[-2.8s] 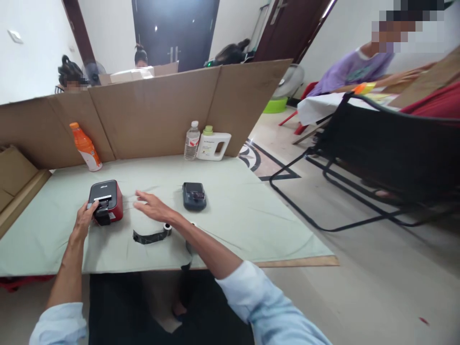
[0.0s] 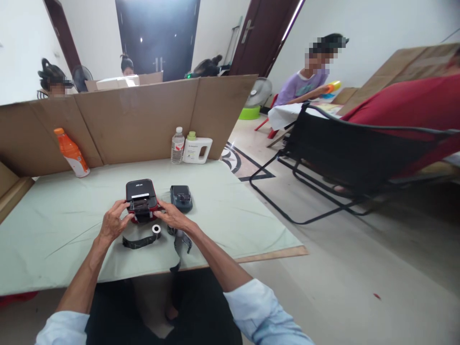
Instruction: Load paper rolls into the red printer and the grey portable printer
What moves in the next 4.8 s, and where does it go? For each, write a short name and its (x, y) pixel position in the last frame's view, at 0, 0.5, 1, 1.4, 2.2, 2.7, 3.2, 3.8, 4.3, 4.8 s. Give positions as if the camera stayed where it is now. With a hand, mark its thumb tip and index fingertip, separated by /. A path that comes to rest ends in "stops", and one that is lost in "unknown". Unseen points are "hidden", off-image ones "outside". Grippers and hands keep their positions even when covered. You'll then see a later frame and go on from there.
paper roll with dark tail: (171, 230) (171, 230) (171, 230) (171, 230) (171, 230) (171, 230) (171, 230) (171, 230) (169, 225) (161, 225)
paper roll with long dark tail: hidden (141, 198) (142, 199) (138, 187) (127, 198) (114, 220) (190, 217) (192, 225) (194, 228) (178, 225)
left hand: (132, 213)/(133, 205) (131, 213)/(134, 200) (135, 196)/(140, 198) (140, 195)/(138, 195) (118, 199)/(120, 194) (107, 221)/(116, 214) (186, 218)/(197, 215) (178, 218)/(186, 210) (167, 228)/(175, 227) (157, 230)/(166, 226)
right hand: (155, 213)/(147, 204) (155, 213)/(148, 199) (149, 201)/(140, 192) (143, 182)/(134, 183) (138, 201)/(127, 201) (135, 265)/(121, 259) (219, 260)/(207, 236) (194, 223)/(188, 223) (192, 232)/(189, 230) (175, 228)/(175, 229)

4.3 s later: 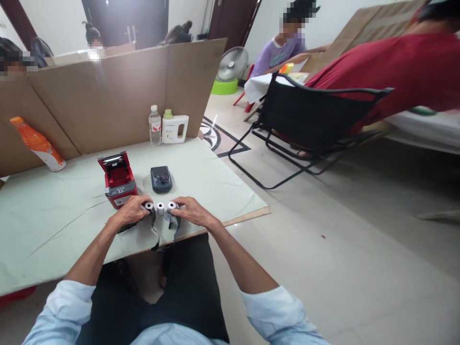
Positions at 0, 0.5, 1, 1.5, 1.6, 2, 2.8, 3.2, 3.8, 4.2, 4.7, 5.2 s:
red printer with black lid: (120, 183) (120, 183) (120, 183) (120, 183) (120, 183) (120, 183) (120, 183) (120, 183) (110, 186) stops
paper roll with dark tail: (135, 215) (132, 215) (130, 214) (122, 213) (120, 212) (119, 205) (113, 180) (119, 182) (117, 189) (118, 190) hidden hidden
paper roll with dark tail: (149, 208) (141, 210) (136, 211) stops
paper roll with long dark tail: (172, 207) (157, 207) (152, 206) (152, 207) (152, 207) hidden hidden hidden hidden hidden hidden hidden
left hand: (147, 212)/(154, 209) (137, 215)/(147, 210) (133, 216)/(139, 201) (127, 214)/(129, 205) (124, 213)/(125, 206) (115, 207)/(116, 200) (109, 185)/(112, 177) (113, 185)/(120, 179) (103, 174)/(105, 168) (105, 181)/(105, 167) (112, 204)/(113, 186) (114, 204)/(112, 188)
right hand: (170, 211)/(168, 210) (155, 210)/(155, 211) (152, 210)/(149, 204) (152, 209)/(150, 199) (153, 209)/(150, 199) (127, 209)/(127, 196) (117, 197)/(119, 183) (123, 194)/(121, 192) (120, 201)/(117, 196) (124, 205)/(117, 202) (125, 206)/(120, 205) (136, 189)/(128, 186)

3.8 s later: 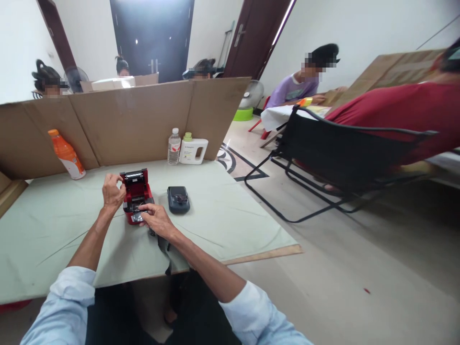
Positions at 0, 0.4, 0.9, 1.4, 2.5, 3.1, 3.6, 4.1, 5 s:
red printer with black lid: (137, 200) (138, 203) (138, 201) (139, 202) (138, 204) (138, 204) (137, 203) (137, 204) (125, 203)
left hand: (124, 186)/(126, 179) (126, 193)/(126, 179) (129, 217)/(132, 198) (131, 217)/(131, 200) (132, 217)/(129, 198) (132, 217)/(129, 198) (132, 216)/(127, 197) (134, 218)/(129, 198) (123, 220)/(115, 199)
right hand: (139, 215)/(137, 210) (142, 220)/(136, 216) (143, 221)/(139, 219) (156, 205)/(148, 201) (155, 208)/(146, 196) (154, 210)/(145, 197) (155, 210)/(146, 195) (155, 212)/(149, 192) (142, 213)/(133, 201)

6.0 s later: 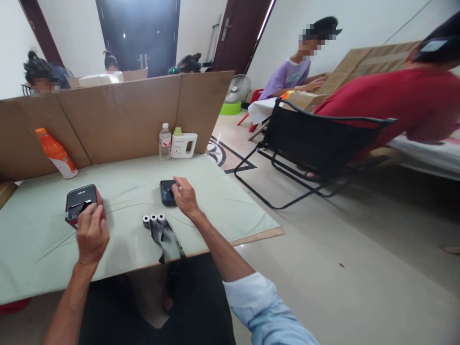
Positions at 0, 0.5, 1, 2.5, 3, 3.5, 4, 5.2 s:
grey portable printer: (168, 193) (169, 192) (135, 199) (135, 201) stops
left hand: (102, 220)/(102, 205) (165, 203)/(168, 194) (131, 212)/(129, 199) (134, 204)/(134, 198) (134, 213)/(129, 197) (134, 213)/(129, 202) (128, 206)/(129, 202) (126, 201)/(125, 202)
right hand: (173, 185)/(170, 178) (175, 192)/(173, 191) (143, 200)/(140, 198) (142, 203)/(136, 195) (142, 203)/(137, 200) (142, 202)/(137, 199) (142, 206)/(140, 194) (141, 210)/(139, 193)

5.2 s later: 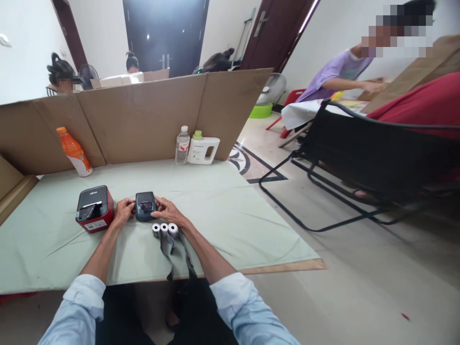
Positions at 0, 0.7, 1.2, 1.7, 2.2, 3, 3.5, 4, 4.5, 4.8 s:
nearly empty black roll: hidden hidden hidden hidden hidden (144, 199) (144, 198) (146, 195) (165, 198) (194, 226)
left hand: (137, 203)/(135, 204) (137, 203)/(135, 202) (135, 204)/(135, 197) (136, 204)/(135, 198) (137, 202)/(134, 195) (138, 186)/(139, 193) (134, 201)/(137, 193) (142, 196)/(147, 194) (159, 200)/(165, 200) (180, 223)/(191, 225)
right hand: (151, 215)/(150, 196) (150, 217)/(149, 198) (150, 217)/(149, 199) (150, 217)/(149, 200) (150, 217)/(149, 198) (150, 214)/(150, 195) (149, 201)/(146, 199) (149, 197)/(145, 196) (170, 199)/(166, 199) (200, 228)/(197, 233)

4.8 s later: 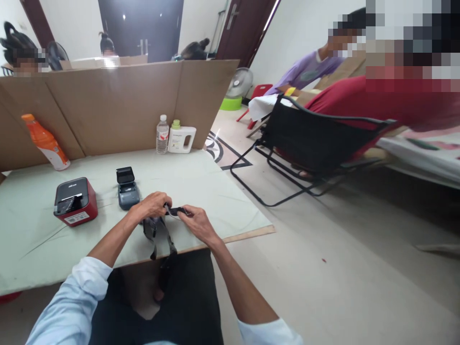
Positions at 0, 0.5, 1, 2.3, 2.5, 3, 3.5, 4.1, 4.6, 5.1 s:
paper roll with grey tail: (146, 216) (146, 216) (146, 216) (141, 199) (137, 199) (130, 196) (127, 188) (126, 188) (126, 191) (124, 192)
nearly empty black roll: (173, 211) (166, 212) (164, 213) hidden hidden hidden hidden hidden hidden hidden
left hand: (161, 210)/(171, 210) (144, 216)/(151, 200) (126, 225)/(135, 219) (132, 202)/(137, 196) (130, 201)/(135, 197) (121, 199)/(129, 194) (120, 191)/(126, 185) (122, 190)/(126, 185) (121, 193)/(127, 191) (119, 189)/(119, 177)
right hand: (178, 212)/(176, 216) (173, 223)/(171, 210) (166, 223)/(162, 212) (141, 207)/(141, 192) (139, 206)/(138, 195) (134, 206)/(134, 201) (133, 198)/(130, 195) (134, 195)/(129, 191) (132, 195)/(130, 196) (129, 195)/(128, 195)

